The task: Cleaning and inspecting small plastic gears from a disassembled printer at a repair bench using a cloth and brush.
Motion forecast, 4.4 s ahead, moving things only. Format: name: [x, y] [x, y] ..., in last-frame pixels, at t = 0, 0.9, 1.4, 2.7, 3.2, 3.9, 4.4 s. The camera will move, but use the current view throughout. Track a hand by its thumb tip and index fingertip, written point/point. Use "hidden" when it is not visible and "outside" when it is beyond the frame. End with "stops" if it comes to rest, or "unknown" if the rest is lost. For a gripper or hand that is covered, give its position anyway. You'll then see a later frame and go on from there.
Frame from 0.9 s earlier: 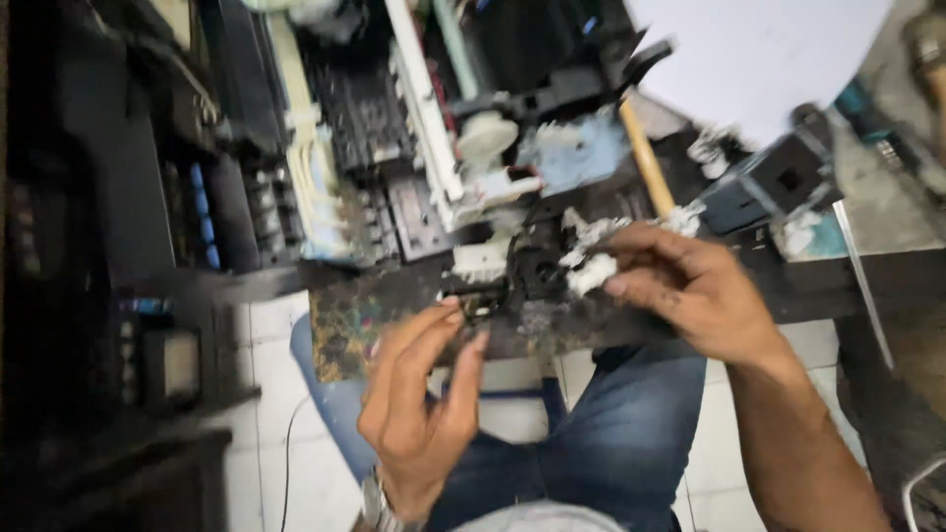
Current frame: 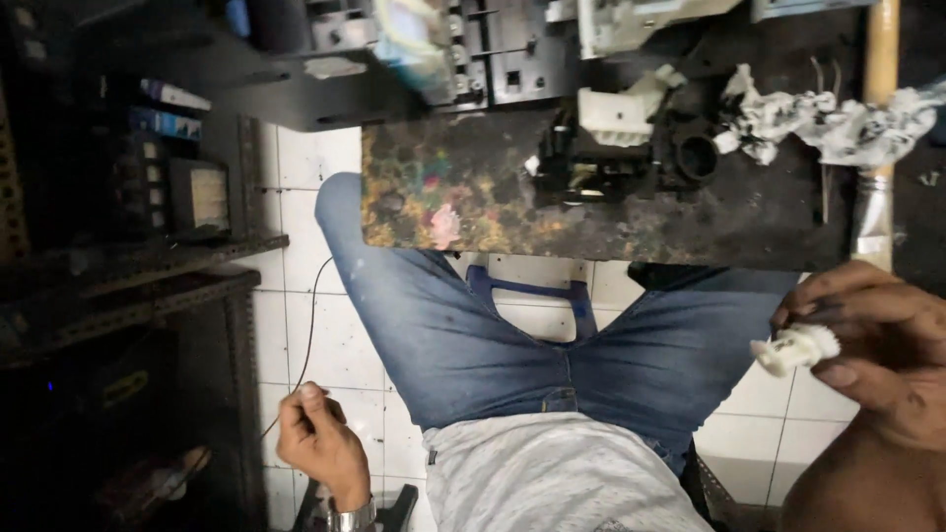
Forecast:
small white plastic gear assembly: [795, 349] [734, 361] [654, 384] [412, 290] [433, 271] [394, 294] [365, 275]
left hand: [307, 387]/[324, 397] [343, 363]/[364, 390] [297, 357]/[325, 371] [372, 99]/[385, 93] [278, 61]/[287, 55] [271, 235]/[292, 222] [274, 199]/[300, 193]
right hand: [831, 373]/[827, 314] [751, 383]/[750, 334] [666, 401]/[660, 364] [425, 306]/[411, 283] [449, 282]/[422, 271] [396, 318]/[403, 297] [381, 237]/[376, 251]

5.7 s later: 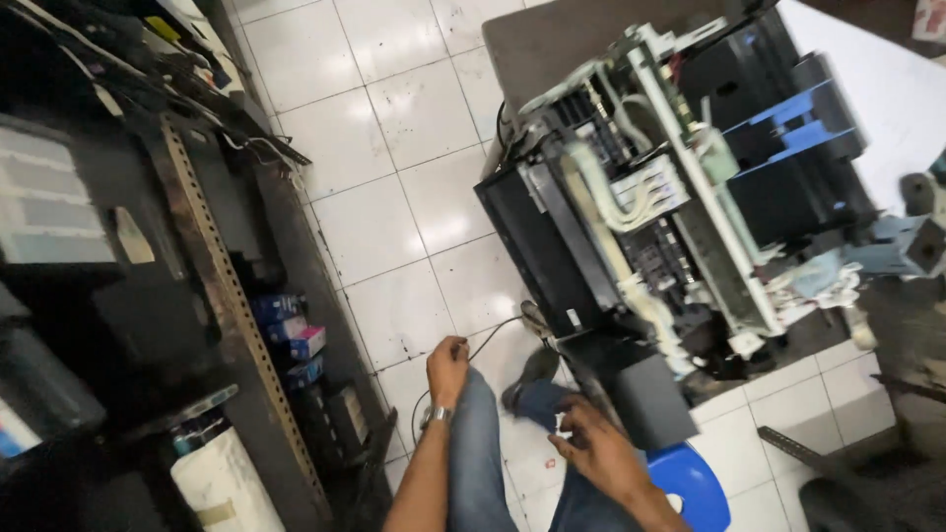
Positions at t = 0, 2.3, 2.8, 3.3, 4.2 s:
small white plastic gear assembly: [563, 424] hidden hidden hidden [551, 362]
left hand: [464, 347]/[466, 342] [466, 194]/[466, 189] [488, 189]/[489, 189] [486, 230]/[491, 227] [477, 246]/[476, 242]

